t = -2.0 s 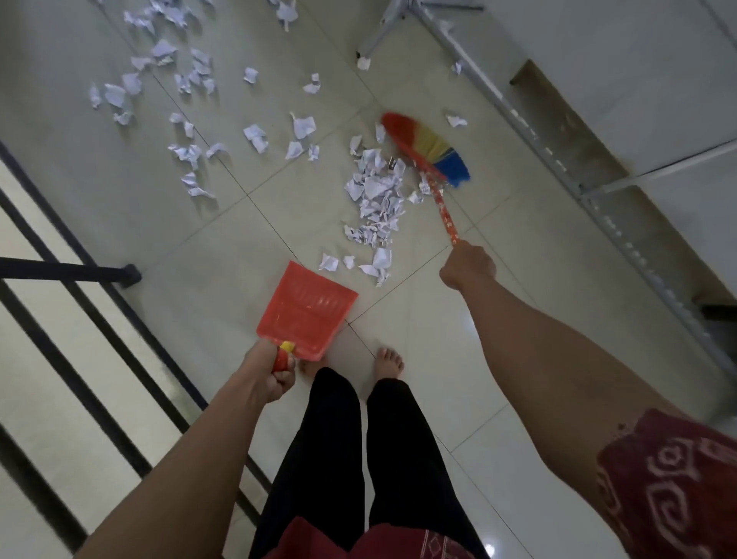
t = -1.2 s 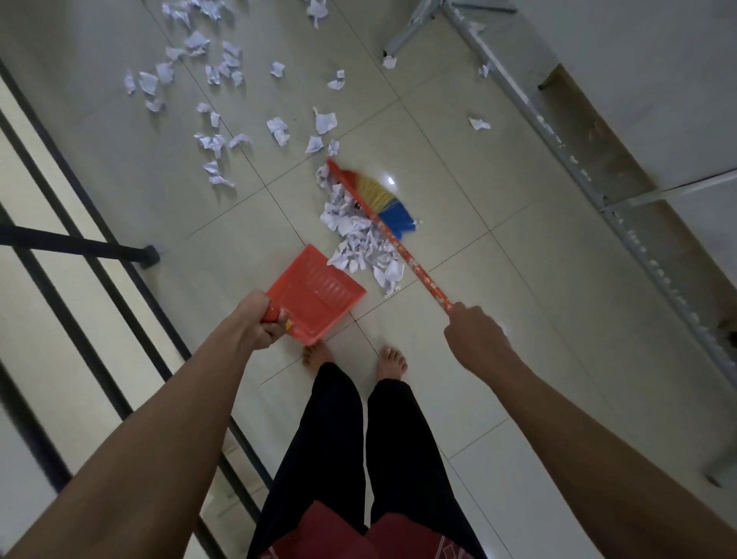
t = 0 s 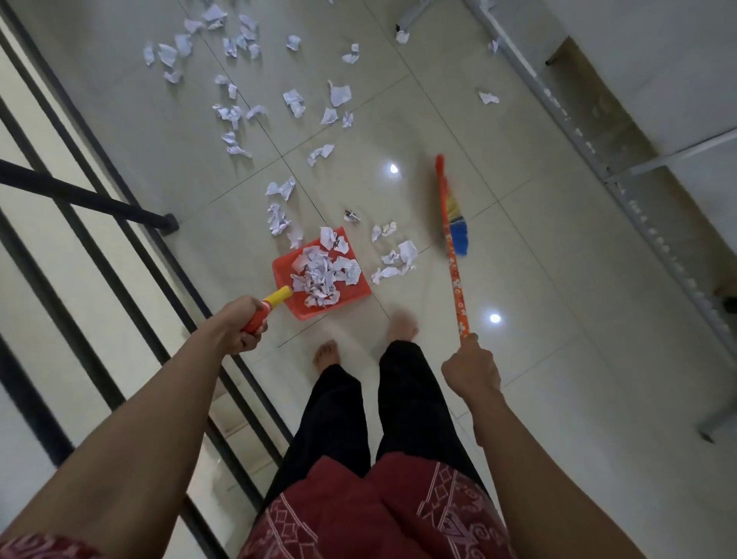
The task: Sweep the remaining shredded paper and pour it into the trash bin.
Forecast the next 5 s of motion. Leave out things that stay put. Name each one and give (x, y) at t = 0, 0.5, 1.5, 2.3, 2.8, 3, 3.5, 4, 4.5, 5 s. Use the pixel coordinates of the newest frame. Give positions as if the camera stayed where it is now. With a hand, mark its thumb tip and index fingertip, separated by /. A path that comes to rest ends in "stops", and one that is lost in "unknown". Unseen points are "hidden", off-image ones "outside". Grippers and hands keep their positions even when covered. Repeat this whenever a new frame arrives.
red dustpan with yellow handle: (319, 277) (317, 298) (269, 299) (263, 281) (278, 231) (282, 233) (292, 249) (281, 269) (271, 288) (254, 272)
orange broom with multicolored bristles: (450, 248) (369, 286) (248, 206) (312, 190) (337, 121) (351, 152) (316, 225) (356, 213) (299, 235) (267, 189)
bunch of white shredded paper: (322, 271) (321, 294) (267, 296) (261, 279) (278, 228) (282, 231) (293, 244) (281, 261) (270, 280) (253, 265)
left hand: (266, 313)/(267, 317) (269, 323)/(273, 324) (241, 360)/(242, 371) (255, 339)/(259, 340) (249, 278)/(248, 283) (253, 280)/(250, 284) (268, 297)/(269, 295) (253, 336)/(254, 344) (252, 356)/(252, 353) (234, 322)/(234, 314)
right hand: (458, 360)/(468, 341) (406, 399)/(405, 405) (321, 311)/(329, 316) (368, 262)/(370, 264) (406, 228)/(409, 204) (403, 224)/(406, 211) (406, 299)/(403, 298) (405, 322)/(404, 320) (349, 319)/(349, 326) (337, 262)/(338, 259)

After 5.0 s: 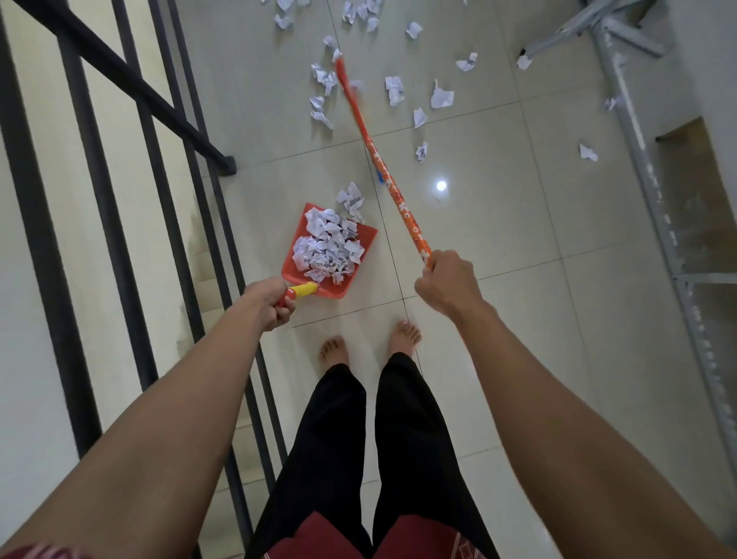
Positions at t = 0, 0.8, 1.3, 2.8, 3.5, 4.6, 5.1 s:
red dustpan with yellow handle: (327, 254) (324, 248) (317, 248) (323, 264) (323, 255) (320, 253) (335, 234)
orange broom with multicolored bristles: (383, 173) (356, 218) (373, 199) (372, 243) (404, 208) (371, 212) (453, 224)
bunch of white shredded paper: (328, 246) (325, 245) (317, 246) (322, 261) (322, 252) (321, 248) (338, 229)
left hand: (287, 299)/(292, 291) (279, 296)/(287, 293) (278, 303)/(281, 299) (285, 312)/(288, 309) (291, 293)/(298, 284) (286, 290)/(295, 279) (282, 293)/(284, 290)
right hand: (429, 277)/(428, 274) (448, 299)/(440, 302) (441, 315)/(431, 320) (442, 365)/(437, 369) (428, 324)/(426, 325) (399, 332)/(391, 341) (423, 361)/(415, 359)

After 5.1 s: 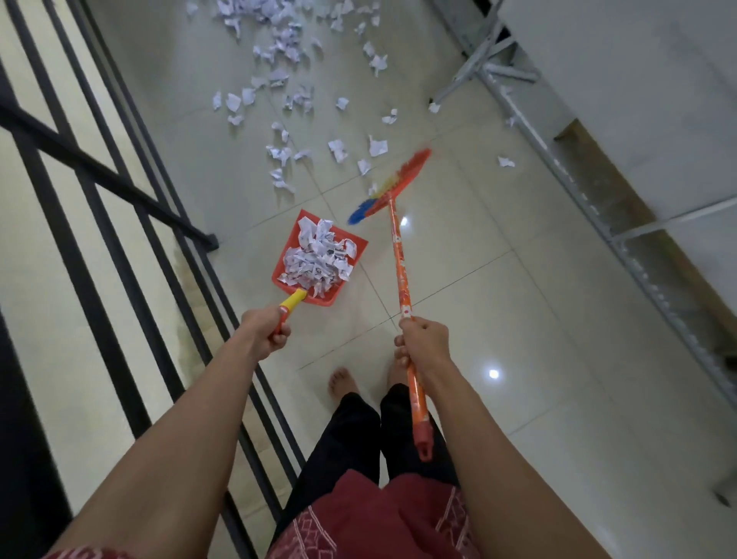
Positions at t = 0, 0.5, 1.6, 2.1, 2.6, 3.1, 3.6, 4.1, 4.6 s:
red dustpan with yellow handle: (317, 260) (421, 244) outside outside outside outside outside outside outside
orange broom with multicolored bristles: (395, 225) (588, 312) outside outside outside outside outside outside outside
bunch of white shredded paper: (318, 256) (424, 238) outside outside outside outside outside outside outside
left hand: (286, 316)/(287, 313) (375, 302)/(379, 300) outside outside outside outside outside outside outside
right hand: (403, 328)/(397, 328) (529, 367)/(545, 382) outside outside outside outside outside outside outside

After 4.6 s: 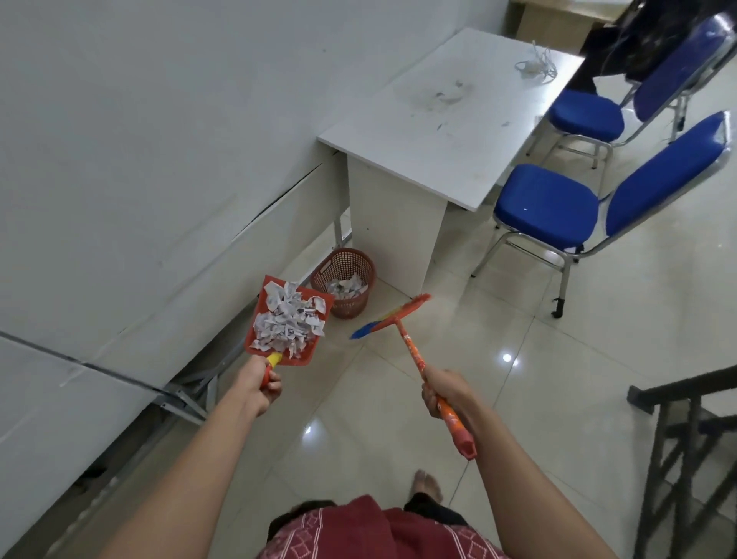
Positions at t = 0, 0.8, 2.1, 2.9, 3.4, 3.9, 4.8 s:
red dustpan with yellow handle: (288, 323) (321, 262) (363, 208) (361, 203) (368, 199) (374, 188) (352, 220)
orange broom with multicolored bristles: (407, 339) (421, 274) (438, 230) (435, 231) (440, 229) (448, 230) (441, 254)
bunch of white shredded paper: (288, 319) (303, 282) (335, 242) (351, 252) (370, 253) stops
left hand: (270, 368)/(271, 362) (317, 300)/(321, 300) (396, 245)/(372, 244) (402, 249)/(373, 239) (415, 258)/(387, 242) (421, 257)/(395, 239) (399, 273)/(378, 278)
right hand: (426, 381)/(426, 385) (441, 287)/(445, 290) (451, 232)/(449, 230) (451, 230)/(440, 234) (455, 230)/(447, 234) (462, 231)/(458, 232) (451, 260)/(460, 263)

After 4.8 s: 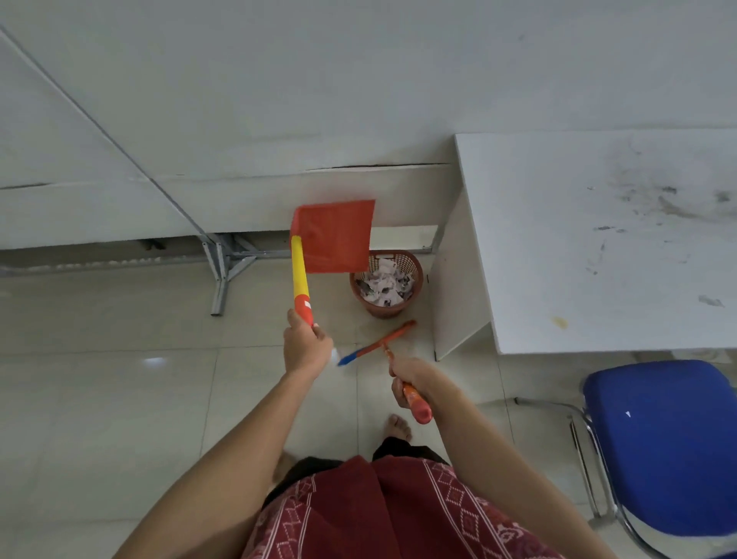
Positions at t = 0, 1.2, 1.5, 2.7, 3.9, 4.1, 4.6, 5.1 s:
red dustpan with yellow handle: (328, 240) outside outside outside outside outside outside outside
orange broom with multicolored bristles: (388, 353) outside outside outside outside outside outside outside
left hand: (314, 327)/(295, 311) outside outside outside outside outside outside outside
right hand: (392, 369)/(391, 381) outside outside outside outside outside outside outside

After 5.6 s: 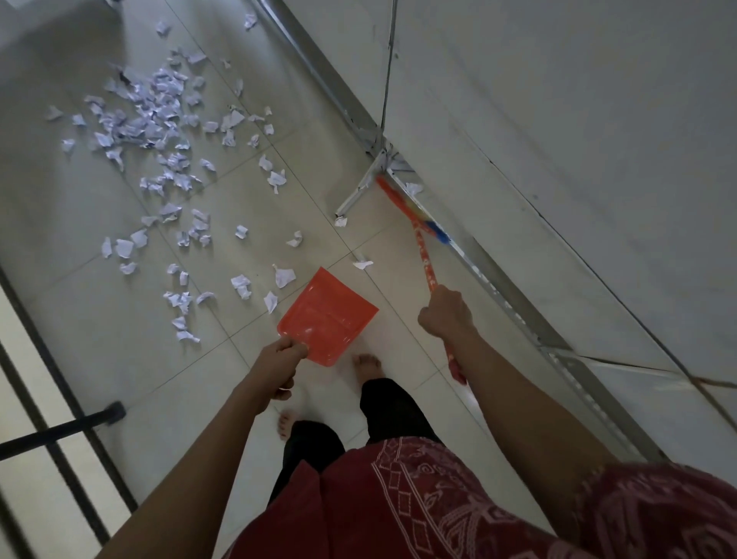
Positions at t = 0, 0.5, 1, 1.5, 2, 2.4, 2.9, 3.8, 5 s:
red dustpan with yellow handle: (327, 317) (334, 320) (336, 323) (330, 326) (343, 331) (350, 338) (349, 335) (343, 356) (284, 359)
orange broom with multicolored bristles: (421, 243) (404, 249) (398, 251) (406, 240) (407, 236) (421, 280) (417, 283) (424, 300) (351, 281)
left hand: (312, 350)/(300, 358) (321, 351)/(312, 353) (320, 355)/(313, 365) (320, 362)/(315, 367) (330, 364)/(323, 376) (338, 369)/(334, 372) (339, 369)/(334, 375) (329, 377)/(321, 381) (267, 402)/(265, 405)
right hand: (429, 309)/(437, 298) (416, 313)/(424, 306) (417, 295)/(428, 294) (418, 293)/(428, 289) (412, 288)/(421, 286) (409, 329)/(422, 327) (413, 327)/(420, 332) (413, 328)/(420, 329) (354, 329)/(359, 318)

